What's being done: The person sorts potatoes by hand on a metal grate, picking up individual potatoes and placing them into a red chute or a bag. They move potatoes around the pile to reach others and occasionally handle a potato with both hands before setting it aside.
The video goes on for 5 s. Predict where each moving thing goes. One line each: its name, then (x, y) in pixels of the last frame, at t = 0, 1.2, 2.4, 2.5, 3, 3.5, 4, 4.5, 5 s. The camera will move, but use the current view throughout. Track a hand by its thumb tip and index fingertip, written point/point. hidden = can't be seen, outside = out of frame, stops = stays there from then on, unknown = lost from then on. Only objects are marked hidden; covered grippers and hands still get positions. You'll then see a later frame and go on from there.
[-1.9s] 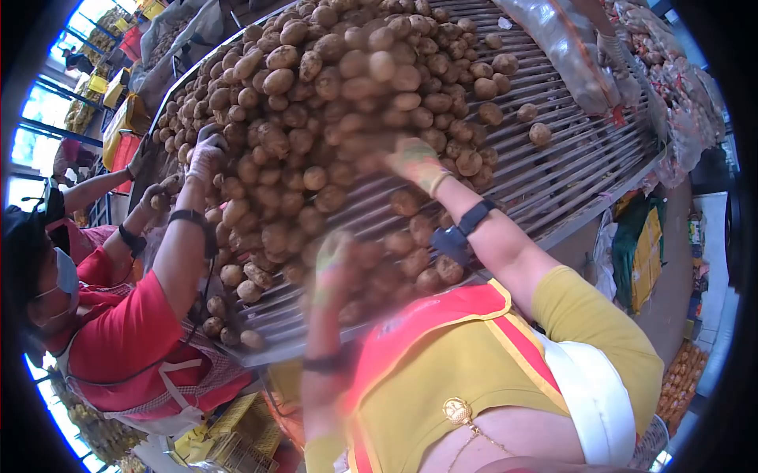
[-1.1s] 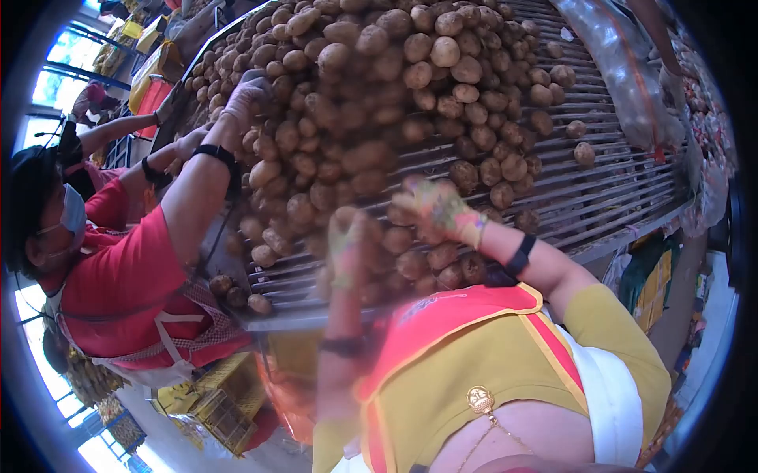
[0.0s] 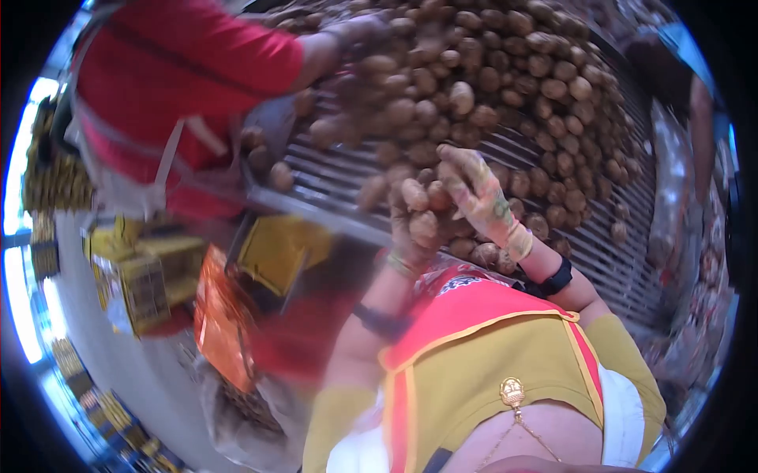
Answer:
left hand: (397, 191)/(429, 173) (386, 211)/(380, 191) (404, 102)/(393, 84) (386, 124)/(374, 108) (428, 89)/(423, 74) (484, 91)/(486, 74) (410, 120)/(426, 123) (433, 125)/(439, 124) (388, 163)/(390, 165)
right hand: (444, 183)/(443, 156) (503, 259)/(485, 247) (451, 135)/(469, 96) (427, 123)/(434, 85) (476, 33)/(471, 18) (475, 166)/(470, 151) (483, 134)/(496, 107) (504, 135)/(510, 125) (502, 143)/(516, 142)

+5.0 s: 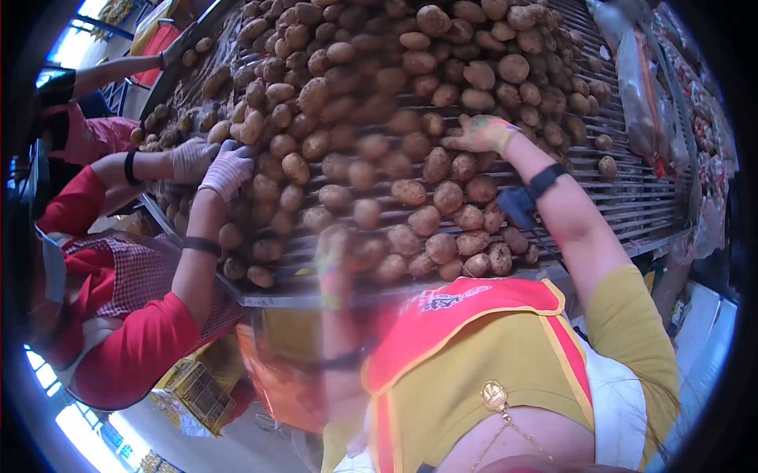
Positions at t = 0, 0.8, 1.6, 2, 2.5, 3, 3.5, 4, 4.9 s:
handful of small potatoes: hidden (347, 243) (372, 249) (355, 256) (354, 265) (367, 275) (347, 328) (342, 419) hidden
left hand: (341, 232)/(345, 228) (344, 229)/(346, 208) (336, 235)/(356, 230) (327, 239)/(352, 244) (322, 254)/(353, 246) (333, 267)/(358, 248) (317, 333)/(333, 316) (344, 418)/(349, 408) (535, 281)/(545, 253)
right hand: (449, 144)/(464, 129) (391, 188)/(386, 165) (358, 119)/(363, 116) (356, 140)/(355, 132) (345, 141)/(336, 126) (338, 147)/(334, 142) (334, 171)/(321, 170) (336, 423)/(330, 423) (567, 253)/(581, 207)

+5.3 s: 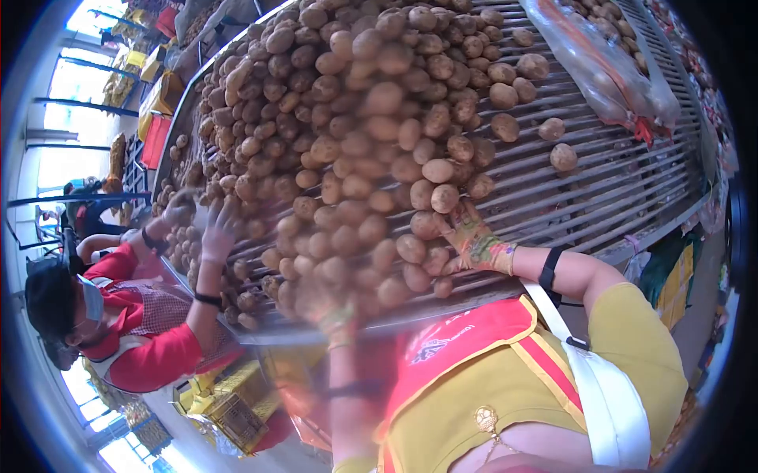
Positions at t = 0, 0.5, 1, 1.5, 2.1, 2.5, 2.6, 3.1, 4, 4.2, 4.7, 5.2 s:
handful of muddy potatoes: hidden hidden hidden hidden hidden hidden hidden (430, 238) (317, 286) (326, 297) outside (349, 430)
pale oval potato: hidden hidden hidden hidden hidden hidden hidden hidden (330, 221) (378, 221) (410, 249) (421, 288)
left hand: (359, 296)/(320, 273) (343, 287)/(309, 267) (352, 223)/(343, 195) (367, 238)/(352, 214) (346, 235)/(339, 220) (403, 192)/(398, 183) (415, 176)/(408, 174) (429, 242)/(422, 219) (298, 285)/(312, 262) (305, 296)/(315, 280) outside (333, 438)/(329, 436)
right hand: (445, 273)/(429, 217) (386, 275)/(368, 233) (372, 275)/(370, 265) (547, 148)/(556, 124) (412, 179)/(402, 170) (467, 199)/(461, 178) (476, 220)/(467, 202) (460, 187)/(456, 171) (329, 217)/(326, 209) (378, 207)/(364, 214) (415, 240)/(403, 251) (428, 276)/(409, 285)

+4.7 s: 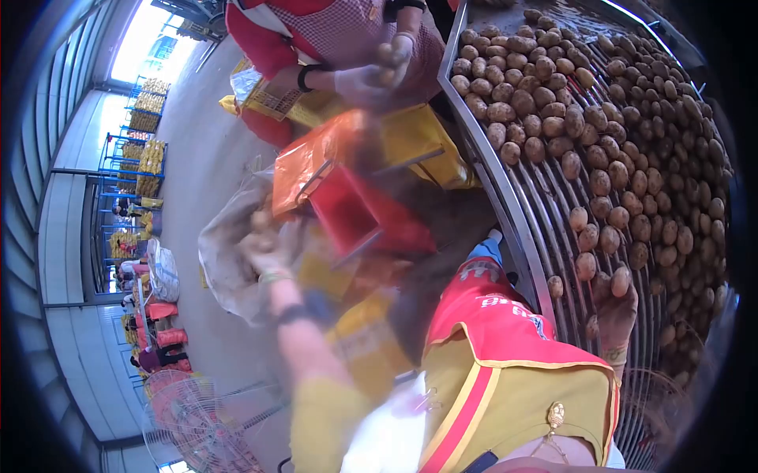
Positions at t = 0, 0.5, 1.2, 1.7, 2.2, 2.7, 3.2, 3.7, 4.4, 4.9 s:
handful of muddy potatoes: (261, 232) (448, 253) (493, 231) (446, 199) (438, 218) hidden hidden hidden hidden hidden
pale oval potato: (621, 281) (610, 302) (570, 262) (503, 211) (454, 222) hidden hidden hidden hidden hidden
left hand: (253, 235)/(262, 249) (420, 229)/(435, 228) (493, 207)/(513, 214) (422, 177)/(435, 188) (451, 226)/(445, 217) (372, 171)/(379, 165) (608, 215)/(612, 206) (589, 240)/(601, 242) (538, 226)/(554, 199) (548, 224)/(559, 201)
right hand: (629, 285)/(619, 274) (625, 308)/(610, 289) (599, 272)/(577, 240) (523, 204)/(507, 194) (497, 219)/(490, 197) (584, 291)/(581, 281) (596, 352)/(601, 342) (587, 439)/(587, 448) (601, 379)/(622, 390) (598, 296)/(625, 284)

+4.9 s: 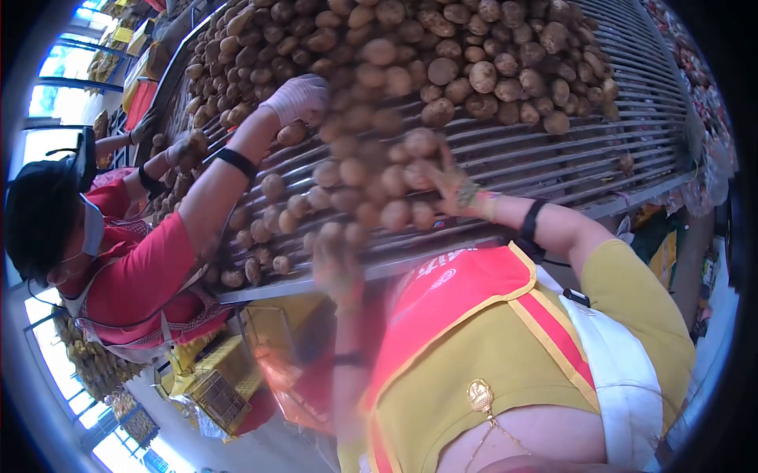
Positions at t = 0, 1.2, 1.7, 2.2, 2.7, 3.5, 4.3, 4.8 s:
left hand: (345, 249)/(322, 235) (341, 242)/(317, 231) (343, 247)/(313, 231) (330, 221)/(292, 208) (281, 203)/(252, 199) (379, 157)/(383, 145) (287, 185)/(287, 180) (338, 204)/(322, 176)
right hand: (420, 206)/(408, 174) (542, 66)/(551, 46) (479, 99)/(483, 69) (336, 162)/(332, 122) (373, 132)/(363, 106) (473, 154)/(473, 135) (418, 175)/(419, 156) (498, 159)/(484, 158)

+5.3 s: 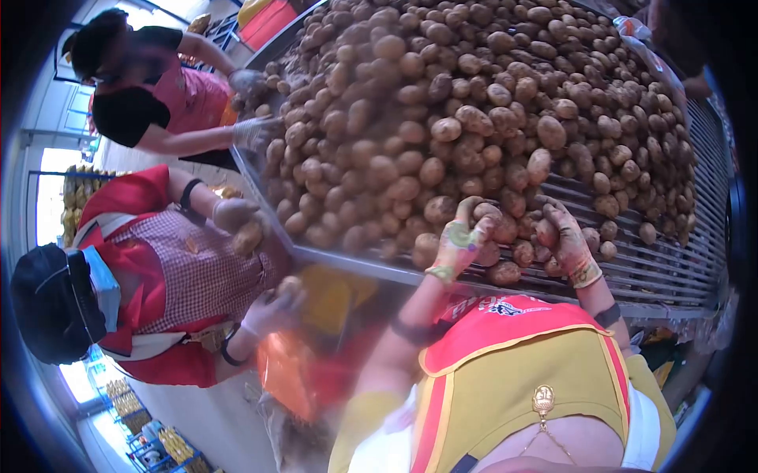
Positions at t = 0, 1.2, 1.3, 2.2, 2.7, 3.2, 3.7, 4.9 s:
handful of brown potatoes: (487, 219) (432, 275) (431, 273) (443, 165) (420, 234) (398, 263) (350, 400) hidden
left hand: (488, 217)/(482, 202) (422, 263)/(450, 257) (421, 261)/(450, 255) (438, 166)/(450, 162) (397, 215)/(407, 207) (366, 260)/(404, 240) (347, 405)/(351, 395) (537, 222)/(550, 205)
right hand: (548, 211)/(535, 200) (524, 152)/(516, 126) (528, 157)/(520, 132) (451, 130)/(437, 108) (418, 111)/(408, 101) (421, 126)/(413, 102) (338, 389)/(342, 393) (615, 229)/(620, 209)

